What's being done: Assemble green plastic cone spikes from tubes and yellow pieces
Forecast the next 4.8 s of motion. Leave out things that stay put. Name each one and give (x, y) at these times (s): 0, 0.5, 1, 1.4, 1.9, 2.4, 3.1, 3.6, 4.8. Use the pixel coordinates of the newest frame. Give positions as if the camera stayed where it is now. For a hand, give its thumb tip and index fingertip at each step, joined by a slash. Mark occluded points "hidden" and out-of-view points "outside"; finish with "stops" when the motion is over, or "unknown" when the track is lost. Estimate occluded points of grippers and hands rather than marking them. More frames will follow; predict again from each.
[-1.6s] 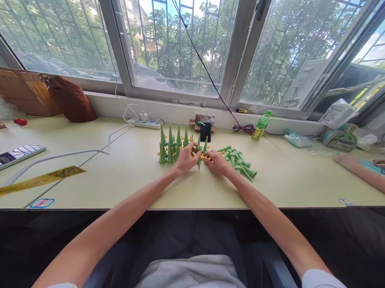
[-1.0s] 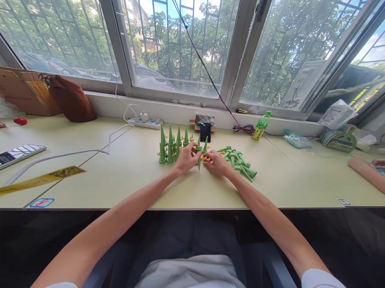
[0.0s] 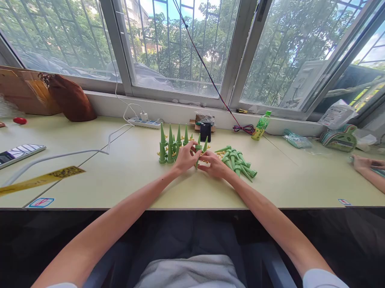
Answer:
left hand: (201, 151)/(200, 147) (202, 151)/(200, 147) (203, 151)/(202, 148) (203, 147)/(198, 146) (203, 146)/(199, 147) (206, 149)/(201, 149) (206, 151)/(202, 151) stops
right hand: (198, 167)/(197, 164) (200, 167)/(200, 167) (202, 164)/(201, 167) (205, 156)/(206, 159) (208, 149)/(209, 153) (207, 150)/(208, 155) (206, 151)/(207, 155) stops

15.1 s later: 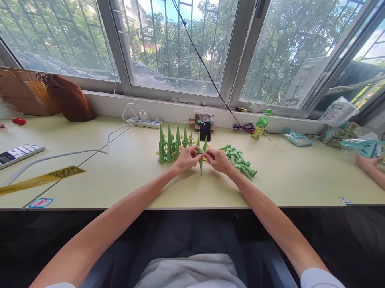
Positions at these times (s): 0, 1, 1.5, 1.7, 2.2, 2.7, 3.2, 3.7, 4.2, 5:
right hand: (204, 154)/(207, 160) (204, 152)/(208, 157) (203, 154)/(203, 150) (203, 154)/(203, 151) (202, 154)/(205, 158) (203, 154)/(207, 160) (203, 154)/(208, 161) (204, 154)/(210, 161) (205, 152)/(207, 158) (206, 150)/(207, 157)

